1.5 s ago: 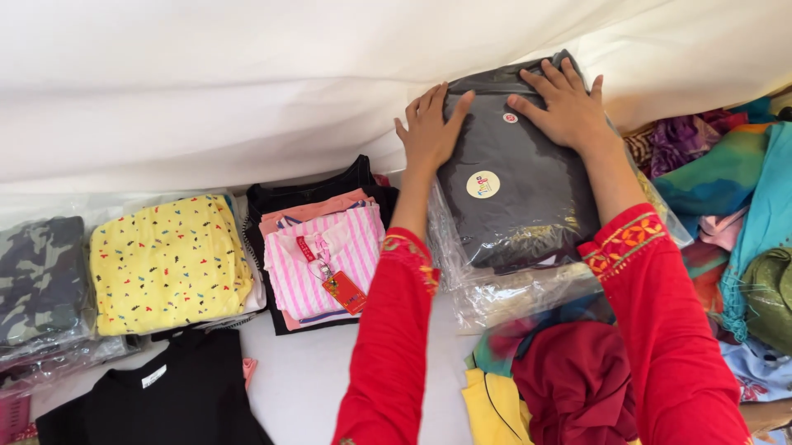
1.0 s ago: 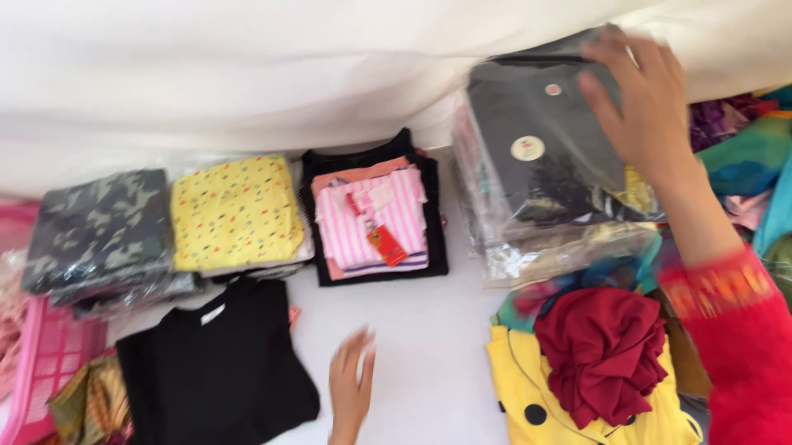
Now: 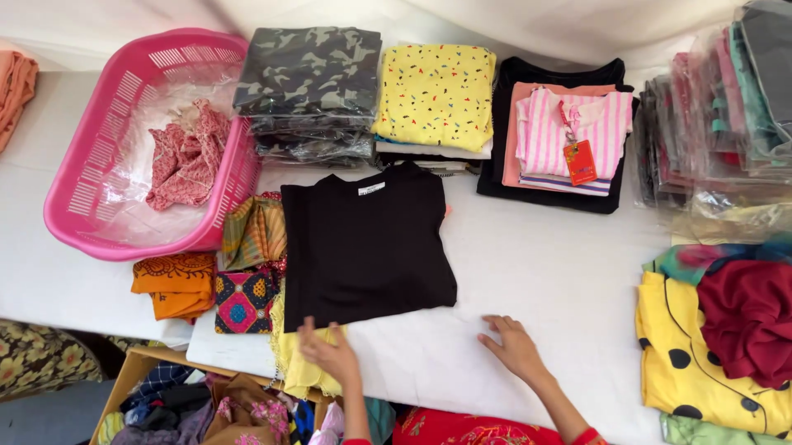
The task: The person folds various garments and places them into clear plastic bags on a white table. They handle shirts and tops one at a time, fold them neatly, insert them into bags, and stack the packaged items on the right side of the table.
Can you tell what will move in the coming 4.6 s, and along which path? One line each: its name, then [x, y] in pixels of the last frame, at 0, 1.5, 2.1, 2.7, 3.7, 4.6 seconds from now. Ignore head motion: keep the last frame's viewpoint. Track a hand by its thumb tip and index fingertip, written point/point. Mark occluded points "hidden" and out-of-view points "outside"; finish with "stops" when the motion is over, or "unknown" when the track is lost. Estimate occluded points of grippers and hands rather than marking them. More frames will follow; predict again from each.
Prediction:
black T-shirt: [368, 251] [423, 310] [421, 314] [481, 325] [536, 321] [532, 330]
left hand: [335, 323]/[307, 318] [345, 334]/[337, 332] [357, 347]/[344, 325] [407, 355]/[397, 336] outside/[559, 415] [496, 360]/[469, 333]
right hand: [480, 338]/[485, 318] [504, 341]/[514, 342] [494, 339]/[502, 324] [564, 368]/[599, 351] [573, 317]/[591, 295] [572, 337]/[595, 338]

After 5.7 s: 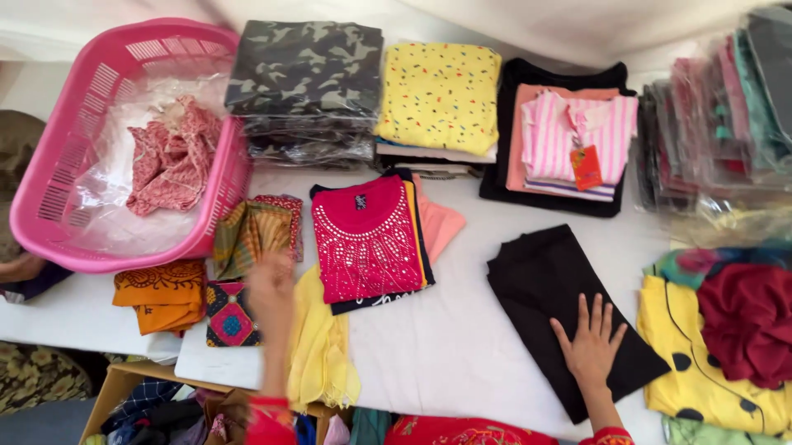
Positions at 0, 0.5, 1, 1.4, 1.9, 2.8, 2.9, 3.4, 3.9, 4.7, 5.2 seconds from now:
clear plastic bag: hidden hidden [131, 251] [122, 250] [123, 205] [457, 295] [460, 307] [458, 260] [407, 320] [397, 326] [390, 326]
pink plastic basket: [134, 146] [125, 152] [123, 190] [120, 285] stops
left hand: [287, 270]/[286, 262] [189, 246]/[180, 246] [169, 275]/[160, 270] [65, 262]/[57, 266] [215, 210]/[211, 210] [492, 401]/[489, 385] [468, 351]/[468, 327] [483, 295]/[517, 276] [475, 364]/[484, 354] [483, 352]/[474, 312] [468, 357]/[466, 319]
right hand: [554, 322]/[584, 294] [552, 323]/[583, 296] [553, 322]/[584, 297] [553, 315]/[584, 290] [553, 314]/[585, 289] [535, 293]/[531, 291] [540, 297]/[535, 296] [585, 283]/[575, 262] [490, 329]/[503, 292] [497, 333]/[496, 322] [550, 278]/[585, 261]

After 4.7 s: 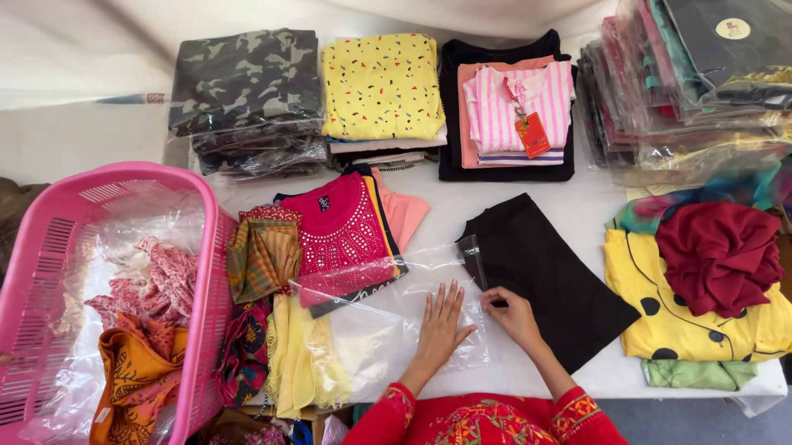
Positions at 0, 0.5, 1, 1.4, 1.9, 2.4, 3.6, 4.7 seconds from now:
black T-shirt: [547, 278] [539, 280] [540, 292] [539, 294] [566, 288] [544, 341] [526, 329] [474, 306]
clear plastic bag: [390, 315] [384, 316] [369, 316] [374, 325] [403, 313] [367, 312] [402, 296] [389, 237]
left hand: [475, 325]/[461, 289] [463, 334]/[455, 298] [443, 317]/[437, 289] [451, 319]/[440, 288] [458, 324]/[472, 303] [434, 297]/[439, 274] [471, 320]/[487, 297] [463, 303]/[458, 289]
right hand: [486, 305]/[484, 296] [528, 246]/[559, 225] [492, 283]/[523, 246] [497, 281]/[516, 246] [554, 280]/[571, 260] [522, 338]/[518, 307] [497, 322]/[497, 292] [468, 296]/[474, 274]

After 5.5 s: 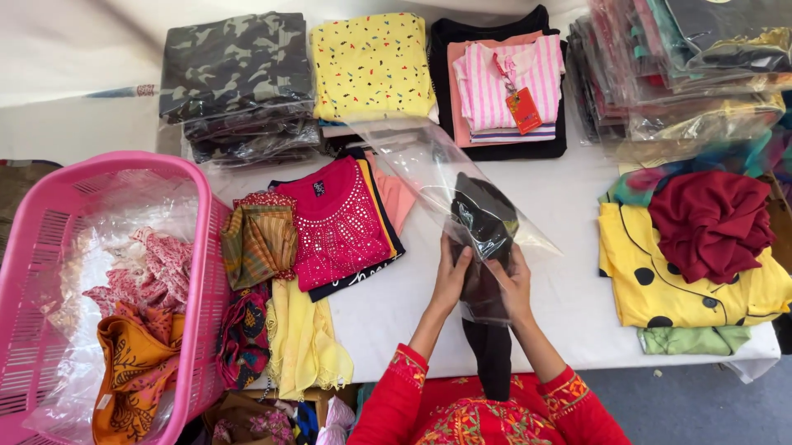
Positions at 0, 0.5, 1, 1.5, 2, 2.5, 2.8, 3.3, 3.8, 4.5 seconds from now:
black T-shirt: [486, 272] [515, 273] [517, 277] [474, 270] [472, 262] [476, 239] [466, 237] [467, 233] [462, 235] [469, 239]
clear plastic bag: [452, 216] [490, 231] [492, 241] [473, 246] [474, 244] [476, 239] [470, 237] [472, 239] [467, 240] [475, 246]
left hand: [467, 249]/[446, 223] [476, 275]/[486, 253] [468, 285]/[502, 284] [429, 306]/[432, 298] [470, 318]/[468, 289] [464, 320]/[476, 291] [466, 324]/[480, 297] [466, 328]/[476, 300] [468, 329]/[482, 303] [470, 326]/[459, 299]
right hand: [491, 259]/[497, 239] [522, 248]/[531, 230] [512, 240]/[493, 244] [480, 260]/[501, 232] [446, 271]/[457, 230] [446, 267]/[458, 235] [431, 278]/[433, 241] [466, 273]/[472, 239] [497, 320]/[500, 287] [553, 276]/[540, 272]

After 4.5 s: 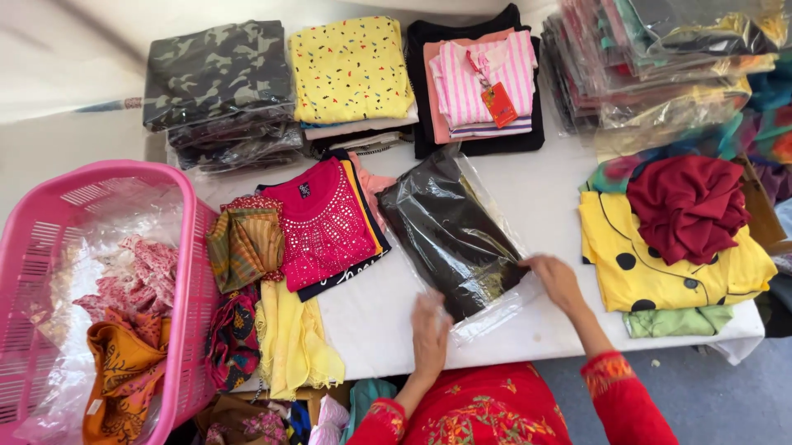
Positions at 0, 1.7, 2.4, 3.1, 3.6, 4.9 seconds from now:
black T-shirt: [452, 235] hidden outside outside [669, 11] [646, 47]
clear plastic bag: [458, 241] hidden [672, 2] outside [668, 13] [648, 54]
left hand: [456, 318]/[443, 292] [615, 241]/[618, 238] [626, 60]/[618, 53] [696, 3]/outside outside outside

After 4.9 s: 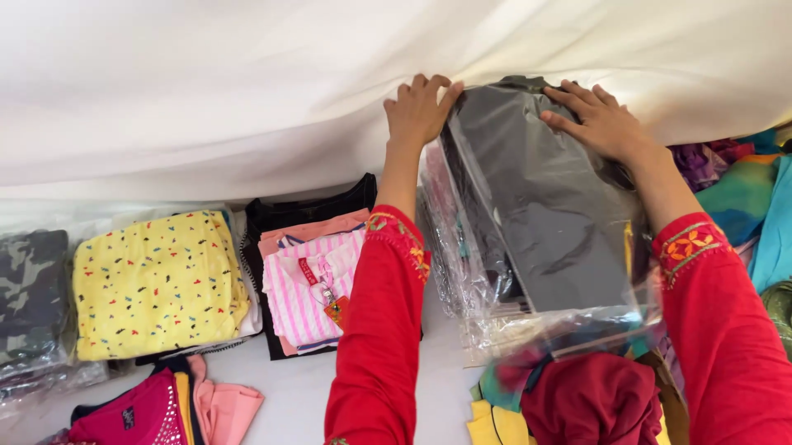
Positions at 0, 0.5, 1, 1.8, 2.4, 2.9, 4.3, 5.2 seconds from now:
black T-shirt: [544, 198] [553, 179] [558, 178] [543, 145] stops
clear plastic bag: [544, 208] [555, 192] [561, 190] [541, 159] stops
olive and orange plaid cloth: outside outside outside outside outside outside [94, 412] [72, 432]
left hand: [454, 86]/[446, 86] [538, 170]/[493, 109] [526, 192]/[500, 123] outside outside outside [121, 425]/[114, 389] outside
right hand: [545, 121]/[547, 90] [557, 126]/[557, 82] [569, 171]/[586, 106] outside outside outside outside outside

